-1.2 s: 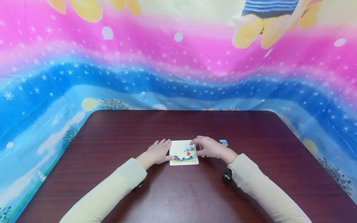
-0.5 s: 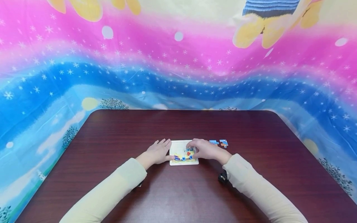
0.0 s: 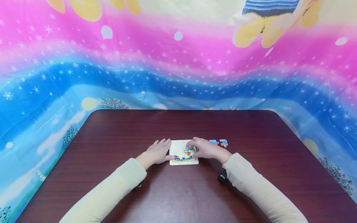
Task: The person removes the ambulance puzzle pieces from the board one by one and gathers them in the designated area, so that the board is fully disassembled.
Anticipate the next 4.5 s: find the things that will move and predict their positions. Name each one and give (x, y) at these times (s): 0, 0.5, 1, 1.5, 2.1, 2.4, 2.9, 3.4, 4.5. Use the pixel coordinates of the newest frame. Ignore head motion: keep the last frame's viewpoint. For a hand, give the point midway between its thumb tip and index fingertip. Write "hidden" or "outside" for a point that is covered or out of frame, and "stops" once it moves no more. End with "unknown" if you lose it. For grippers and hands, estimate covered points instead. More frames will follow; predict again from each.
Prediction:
puzzle piece with blue windows and red mark: (190, 152) (190, 151) (192, 148) (202, 144) (214, 143) (221, 146) (226, 150) (227, 152) hidden
right hand: (191, 153) (191, 152) (195, 148) (204, 145) (218, 144) (223, 146) (229, 151) (231, 153) (217, 150)

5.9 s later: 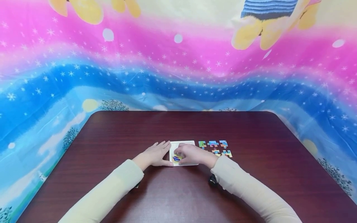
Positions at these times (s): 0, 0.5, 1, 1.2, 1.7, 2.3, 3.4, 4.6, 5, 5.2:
yellow corner puzzle piece with purple stripe: (176, 159) (176, 159) (176, 159) (176, 158) (176, 158) (184, 153) (208, 163) (208, 165) stops
right hand: (179, 160) (179, 161) (179, 160) (179, 160) (179, 159) (186, 154) (211, 164) (211, 166) (207, 163) (202, 161)

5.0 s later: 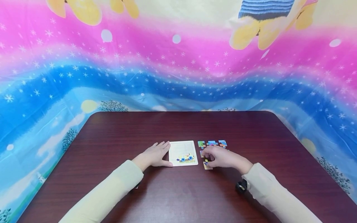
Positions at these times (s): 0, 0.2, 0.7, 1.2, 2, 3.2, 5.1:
yellow edge puzzle piece with blue wheel: (183, 160) (183, 160) (183, 160) (183, 159) (183, 159) (187, 156) (219, 164)
right hand: (206, 162) (201, 160) (189, 160) (186, 161) (186, 161) (189, 158) (222, 165)

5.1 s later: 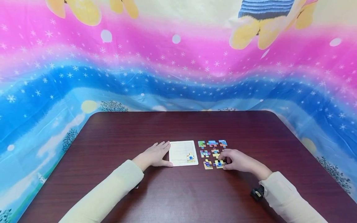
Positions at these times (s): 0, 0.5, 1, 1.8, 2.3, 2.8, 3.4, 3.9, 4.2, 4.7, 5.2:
yellow corner puzzle piece with blue wheel: (191, 158) (191, 158) (191, 158) (191, 158) (190, 158) (191, 158) (191, 158) (191, 158) (191, 158) (192, 157) (201, 155)
right hand: (222, 165) (222, 165) (216, 158) (194, 160) (192, 161) (192, 160) (192, 160) (192, 160) (193, 160) (195, 158) (203, 156)

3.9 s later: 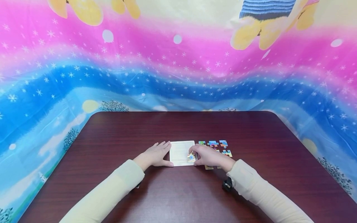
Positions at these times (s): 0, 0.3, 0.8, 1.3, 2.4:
yellow corner puzzle piece with blue wheel: (191, 158) (191, 158) (193, 157) (201, 155) hidden
right hand: (193, 160) (193, 160) (195, 158) (203, 156) unknown

